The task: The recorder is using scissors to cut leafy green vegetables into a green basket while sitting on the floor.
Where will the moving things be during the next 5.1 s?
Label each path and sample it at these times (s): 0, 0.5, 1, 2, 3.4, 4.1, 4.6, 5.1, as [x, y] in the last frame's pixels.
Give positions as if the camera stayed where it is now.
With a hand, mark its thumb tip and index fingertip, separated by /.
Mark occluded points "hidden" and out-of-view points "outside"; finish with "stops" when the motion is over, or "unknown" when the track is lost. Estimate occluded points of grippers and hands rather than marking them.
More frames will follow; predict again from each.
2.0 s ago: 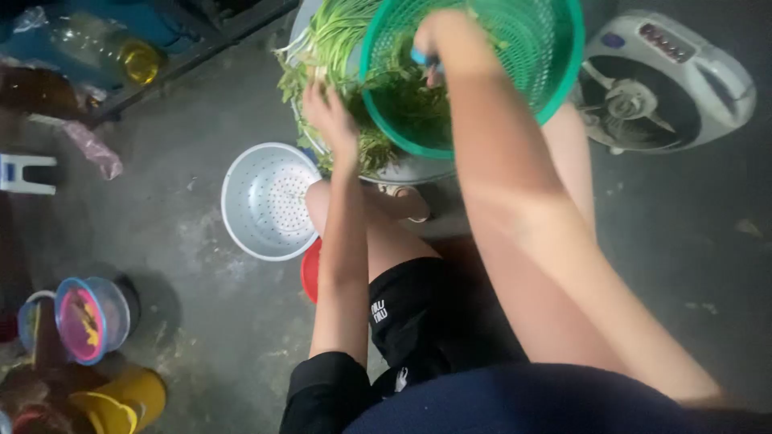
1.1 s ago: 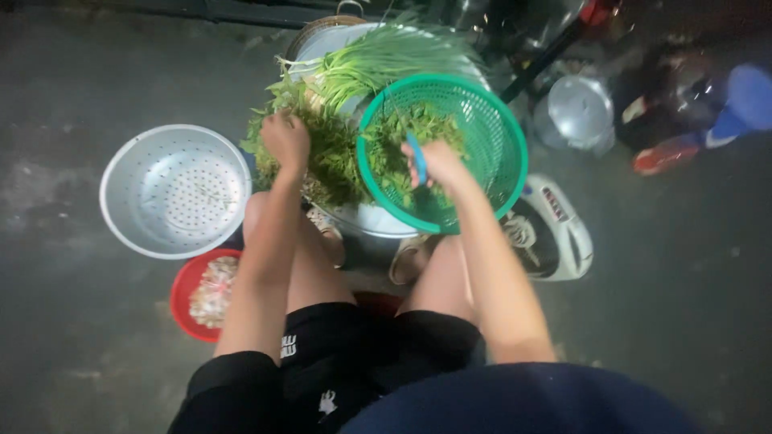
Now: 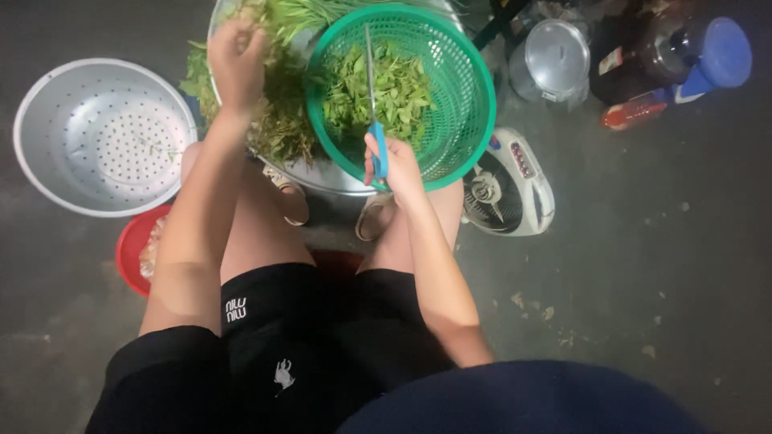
blue-handled scissors: [375, 124] [363, 165] [376, 159] [384, 169] [382, 170] [372, 173] [375, 167] [379, 150]
leafy herb sprig: [259, 27] [331, 58] [355, 87] [390, 116] hidden hidden hidden hidden
leafy herb sprig: hidden hidden hidden hidden [278, 81] [334, 62] [374, 86] [381, 107]
left hand: [258, 33]/[249, 30] [330, 71]/[335, 73] [348, 111]/[344, 70] [369, 136]/[370, 130] [273, 93]/[261, 96] [307, 93]/[304, 89] [338, 107]/[337, 99] [356, 120]/[357, 110]
right hand: [370, 136]/[368, 157] [359, 178]/[357, 197] [373, 170]/[368, 190] [380, 179]/[370, 197] [384, 181]/[366, 196] [372, 188]/[358, 202] [371, 180]/[362, 194] [373, 160]/[366, 181]

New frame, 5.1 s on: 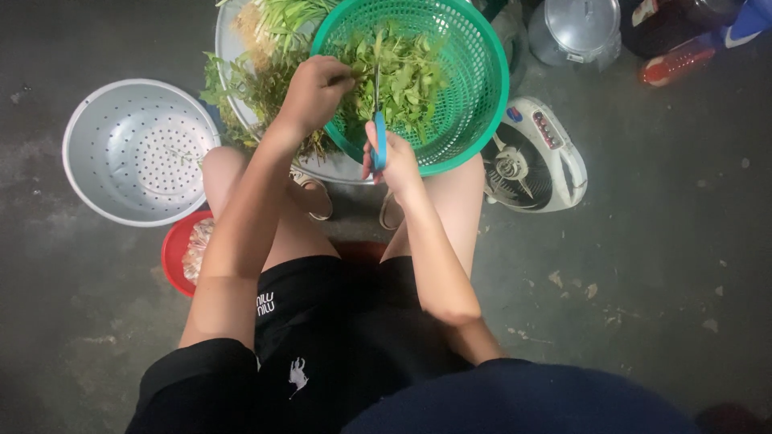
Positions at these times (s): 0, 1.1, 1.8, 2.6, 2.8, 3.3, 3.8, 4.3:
blue-handled scissors: [378, 113] [430, 104] [418, 108] [382, 122] [398, 116] [401, 119] [374, 129] [382, 115]
leafy herb sprig: hidden hidden hidden hidden hidden [343, 76] [349, 74] [365, 83]
left hand: [351, 84]/[352, 73] [283, 76]/[279, 83] [296, 48]/[291, 44] [361, 62]/[365, 48] [358, 88]/[355, 50] [328, 81]/[327, 73] [343, 60]/[340, 61] [356, 65]/[354, 66]
right hand: [372, 125]/[368, 149] [435, 115]/[409, 133] [420, 121]/[399, 140] [385, 136]/[375, 159] [398, 128]/[387, 152] [406, 129]/[388, 153] [376, 141]/[369, 164] [375, 125]/[373, 151]

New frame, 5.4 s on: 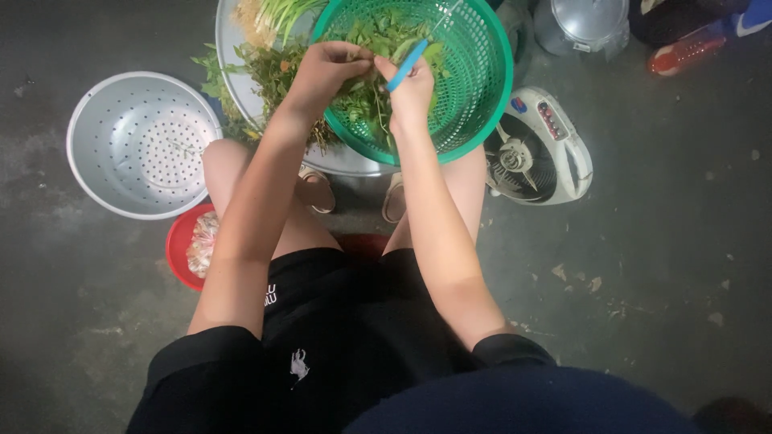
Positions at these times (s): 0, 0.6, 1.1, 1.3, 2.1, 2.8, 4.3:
blue-handled scissors: [426, 42] [446, 41] [380, 100] [379, 98] [370, 101] [393, 91] [399, 90]
leafy herb sprig: [374, 84] [377, 85] [354, 38] [362, 56] [352, 64] hidden hidden
left hand: [366, 64]/[367, 59] [362, 75]/[364, 67] [345, 33]/[339, 26] [359, 50]/[352, 44] [345, 39]/[339, 33] [282, 28]/[281, 24] [279, 50]/[280, 52]
right hand: [379, 59]/[389, 56] [399, 46]/[410, 50] [376, 111]/[372, 143] [370, 109]/[372, 140] [367, 112]/[355, 145] [394, 101]/[374, 132] [403, 99]/[382, 124]

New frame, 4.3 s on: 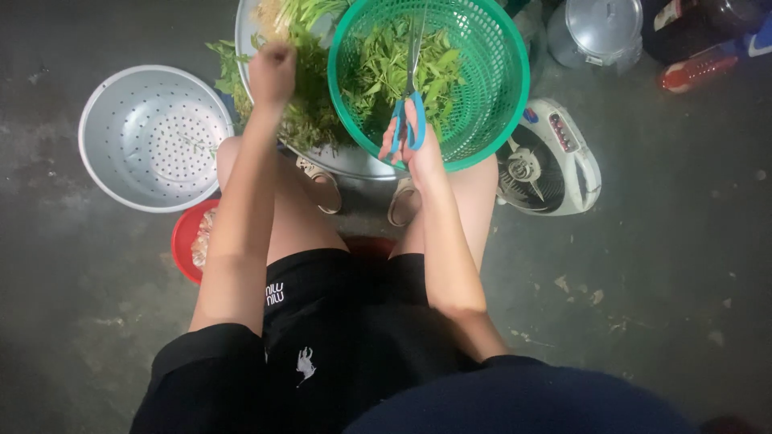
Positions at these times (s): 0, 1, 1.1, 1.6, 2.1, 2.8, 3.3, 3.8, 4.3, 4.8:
blue-handled scissors: [410, 93] [374, 117] [376, 113] [389, 110] [396, 104] [400, 102] stops
large bunch of leafy herbs: [309, 102] [309, 102] [309, 102] [309, 102] [309, 102] [309, 102] [309, 102] [309, 102] [303, 75] [291, 69]
leafy herb sprig: [299, 42] [358, 66] [360, 73] [355, 67] hidden hidden hidden hidden hidden hidden
left hand: [293, 49]/[294, 52] [354, 38]/[345, 28] [358, 43]/[349, 33] [329, 46]/[322, 43] [301, 78]/[295, 77] [287, 68]/[287, 60] [291, 66]/[290, 53] [342, 121]/[307, 55] [295, 76]/[291, 62] [273, 76]/[271, 71]
right hand: [414, 102]/[392, 126] [374, 129]/[365, 151] [373, 128]/[366, 150] [384, 122]/[379, 147] [396, 113]/[382, 140] [399, 111]/[385, 137] stops

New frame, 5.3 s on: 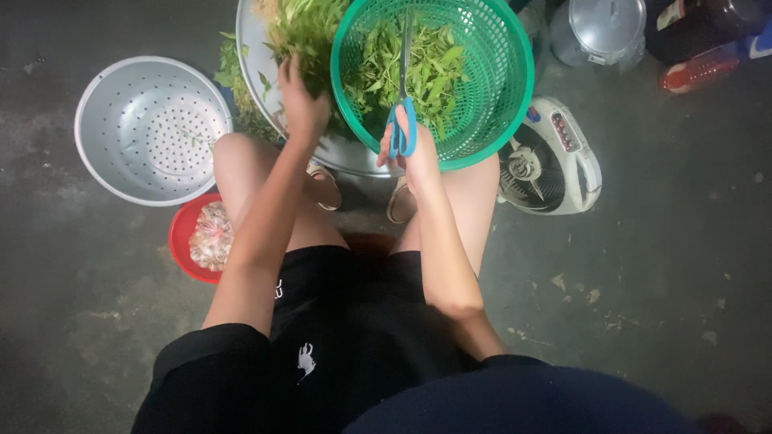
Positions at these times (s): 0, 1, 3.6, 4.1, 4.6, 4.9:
large bunch of leafy herbs: [306, 54] [329, 91] stops
small bunch of leafy stems: hidden hidden [317, 36] [323, 20] [307, 20] [318, 18]
left hand: [320, 92]/[302, 55] [334, 27]/[332, 30] outside [324, 58]/[317, 40] [311, 55]/[309, 51] [302, 19]/[297, 25]

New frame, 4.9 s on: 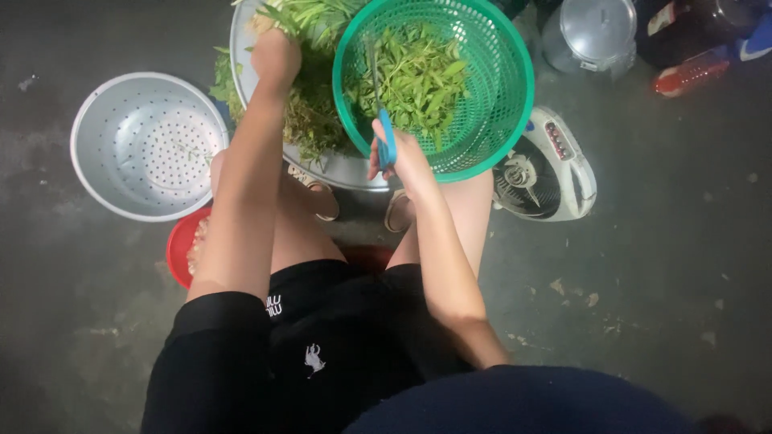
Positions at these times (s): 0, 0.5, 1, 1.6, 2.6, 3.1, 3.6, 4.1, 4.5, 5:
blue-handled scissors: [381, 110] [381, 107] [393, 100] [360, 95] [421, 42] [474, 62] [472, 76] [487, 78] [501, 72] [501, 86]
small bunch of leafy stems: [308, 34] [313, 46] [312, 53] [312, 46] [376, 59] [384, 76] [400, 96] [404, 104] [410, 97] [418, 96]
left hand: [292, 35]/[288, 41] [293, 54]/[288, 47] [287, 53]/[288, 54] [297, 55]/[287, 56] [361, 76]/[364, 50] [320, 92]/[319, 86] [369, 108]/[366, 85] [364, 89]/[370, 96] [364, 95]/[367, 99] [365, 88]/[368, 83]
right hand: [379, 122]/[375, 148] [380, 121]/[376, 147] [384, 114]/[381, 139] [353, 114]/[360, 130] [379, 60]/[391, 49] [427, 70]/[436, 65] [425, 88]/[434, 85] [438, 95]/[445, 86] [453, 91]/[459, 83] [478, 89]/[479, 90]

